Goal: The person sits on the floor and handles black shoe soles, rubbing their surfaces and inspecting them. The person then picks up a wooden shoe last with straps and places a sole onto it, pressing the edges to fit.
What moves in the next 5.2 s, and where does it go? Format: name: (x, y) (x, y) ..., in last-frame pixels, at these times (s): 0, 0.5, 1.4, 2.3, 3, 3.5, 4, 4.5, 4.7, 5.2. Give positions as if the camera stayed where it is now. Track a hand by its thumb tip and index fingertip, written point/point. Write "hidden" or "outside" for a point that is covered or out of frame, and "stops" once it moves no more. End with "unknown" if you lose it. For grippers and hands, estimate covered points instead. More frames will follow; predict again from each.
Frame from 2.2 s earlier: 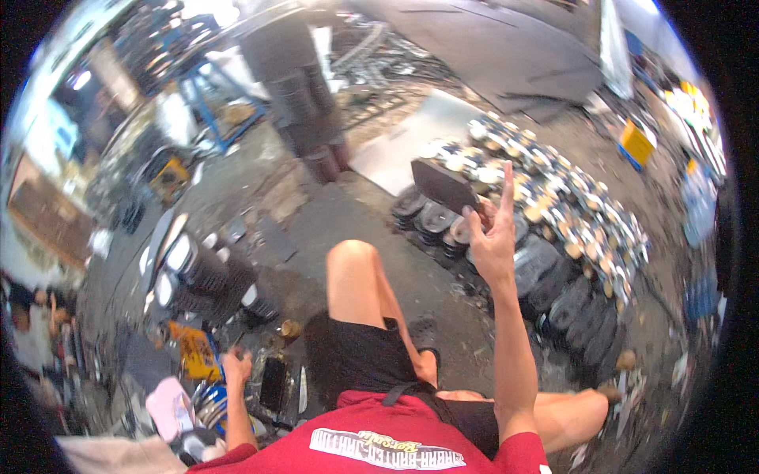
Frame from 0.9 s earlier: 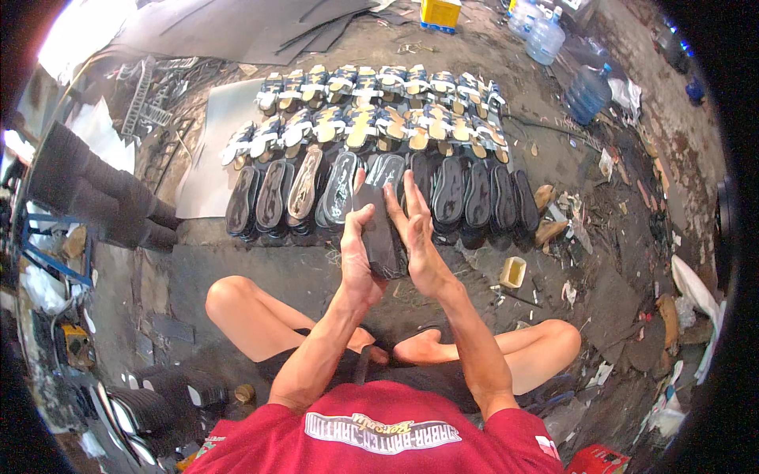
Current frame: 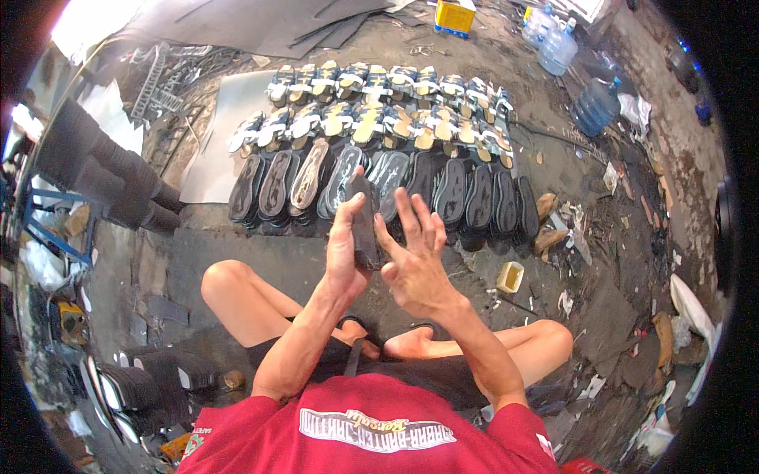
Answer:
flat black rubber sole piece: (365, 223) (362, 220) (374, 233) (357, 225) (358, 233) (340, 233) (355, 228) (343, 230) (297, 226) (291, 198)
left hand: (357, 193)/(362, 169) (357, 195)/(362, 179) (371, 201)/(372, 185) (353, 197)/(353, 178) (349, 206)/(351, 188) (331, 205)/(332, 184) (347, 205)/(341, 178) (324, 217)/(322, 180) (287, 216)/(281, 181) (282, 190)/(276, 150)
right hand: (369, 267)/(376, 225) (382, 269)/(376, 236) (397, 267)/(394, 243) (427, 257)/(407, 239) (379, 284)/(381, 247) (447, 240)/(407, 223) (435, 245)/(382, 238) (445, 253)/(389, 231) (486, 265)/(481, 219) (384, 306)/(364, 267)

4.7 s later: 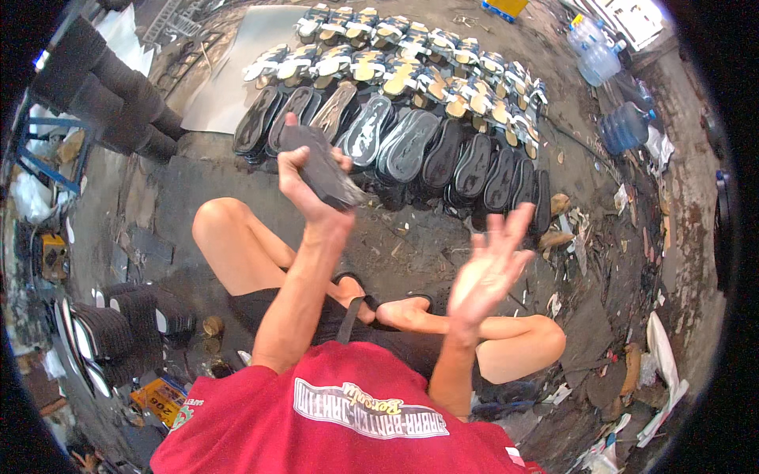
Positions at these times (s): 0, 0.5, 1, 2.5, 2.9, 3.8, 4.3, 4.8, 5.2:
flat black rubber sole piece: (320, 167) (323, 134) (340, 162) (415, 201) (410, 209) (401, 218) (393, 196) (402, 215) (383, 198)
left hand: (314, 153)/(311, 115) (317, 122)/(315, 79) (346, 143)/(333, 109) (409, 160)/(403, 139) (408, 166)/(405, 153) (421, 180)/(429, 176) (383, 151)/(418, 148) (395, 175)/(428, 173) (366, 156)/(405, 143)
right hand: (522, 254)/(519, 205) (407, 275)/(388, 227) (476, 230)/(428, 194) (379, 253)/(411, 190) (409, 242)/(400, 202) (421, 250)/(402, 225) (411, 265)/(402, 244) (433, 209)/(436, 203) (393, 264)/(398, 214)

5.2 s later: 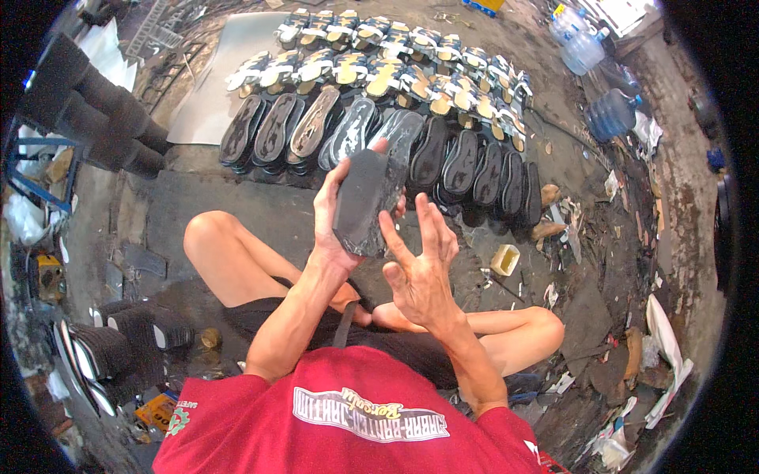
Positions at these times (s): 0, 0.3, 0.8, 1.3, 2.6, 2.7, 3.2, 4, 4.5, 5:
flat black rubber sole piece: (368, 201) (369, 198) (369, 219) (400, 205) (373, 212) (400, 212) (393, 199) (400, 209) (371, 191) (381, 201)
left hand: (348, 161)/(386, 145) (351, 159)/(391, 143) (373, 197)/(380, 168) (418, 214)/(411, 166) (383, 211)/(376, 155) (405, 222)/(395, 160) (386, 160)/(410, 150) (374, 164)/(424, 155) (348, 162)/(378, 137) (373, 171)/(384, 141)
right hand: (382, 267)/(384, 216) (415, 236)/(393, 243) (441, 212)/(429, 182) (431, 246)/(415, 213) (438, 243)/(447, 199) (431, 241)/(441, 196) (429, 250)/(429, 227) (433, 240)/(415, 208) (494, 223)/(448, 188) (459, 241)/(420, 209)

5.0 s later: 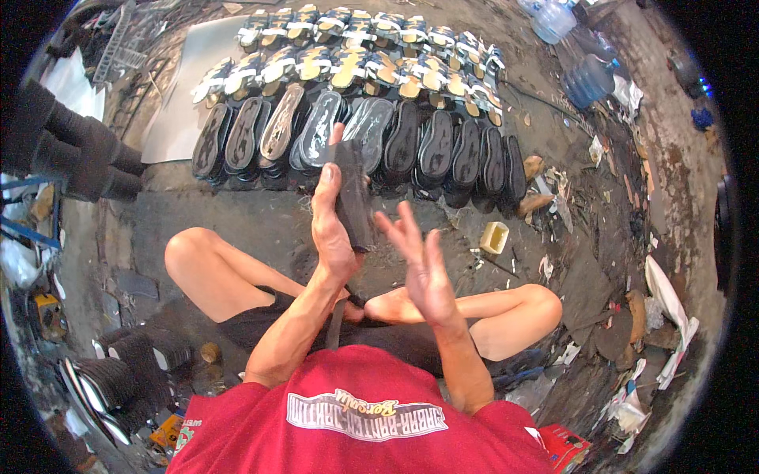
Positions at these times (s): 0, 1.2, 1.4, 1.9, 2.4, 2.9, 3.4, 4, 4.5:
flat black rubber sole piece: (352, 197) (413, 238) (443, 234) (445, 274) (443, 277) (436, 226) (420, 214) (391, 168) (389, 213)
left hand: (339, 168)/(350, 134) (425, 266)/(421, 201) (448, 268)/(449, 201) (447, 315)/(469, 259) (437, 312)/(468, 254) (449, 290)/(462, 218) (435, 258)/(431, 183) (407, 164)/(396, 121) (399, 223)/(384, 179)
right hand: (439, 229)/(397, 200) (464, 187)/(445, 165) (455, 200)/(441, 169) (470, 177)/(479, 156) (452, 188)/(488, 159) (448, 192)/(480, 161) (494, 185)/(455, 163) (450, 222)/(421, 192) (519, 210)/(470, 167)

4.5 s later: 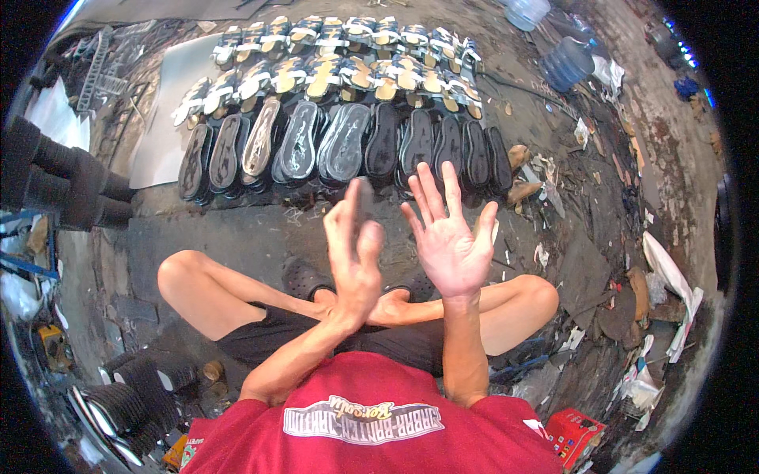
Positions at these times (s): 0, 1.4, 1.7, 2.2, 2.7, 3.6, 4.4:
flat black rubber sole piece: (365, 219) (415, 220) (343, 184) (328, 178) (371, 189) (348, 202) (354, 221)
left hand: (377, 227)/(358, 185) (423, 235)/(410, 177) (336, 172)/(339, 143) (312, 160)/(323, 126) (381, 186)/(372, 142) (320, 170)/(358, 151) (314, 181)/(357, 159)
right hand: (499, 201)/(445, 163) (484, 238)/(446, 182) (485, 233)/(434, 186) (482, 220)/(414, 185) (444, 232)/(388, 191) (378, 253)/(367, 234) (400, 251)/(376, 235)

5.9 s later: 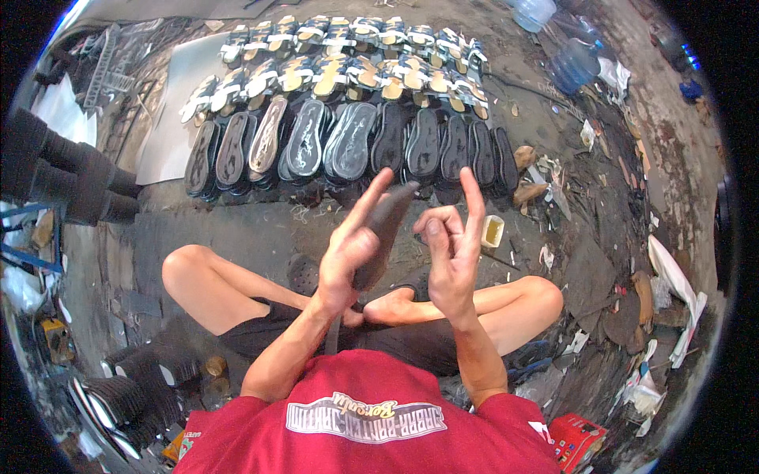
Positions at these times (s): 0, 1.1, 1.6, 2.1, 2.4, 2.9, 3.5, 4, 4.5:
flat black rubber sole piece: (383, 235) (417, 236) (382, 236) (363, 217) (366, 243) (344, 204) (367, 249) (424, 256) (430, 254)
left hand: (372, 236)/(386, 177) (431, 268)/(420, 199) (377, 210)/(390, 189) (352, 185)/(371, 174) (353, 217)/(369, 192) (329, 180)/(325, 152) (394, 281)/(370, 212) (443, 298)/(439, 225) (445, 293)/(441, 229)
right hand: (426, 222)/(454, 176) (411, 249)/(450, 190) (390, 254)/(409, 195) (425, 228)/(396, 190) (476, 188)/(431, 161) (468, 213)/(422, 179) (517, 211)/(478, 171) (509, 207)/(461, 168) (539, 227)/(522, 164)

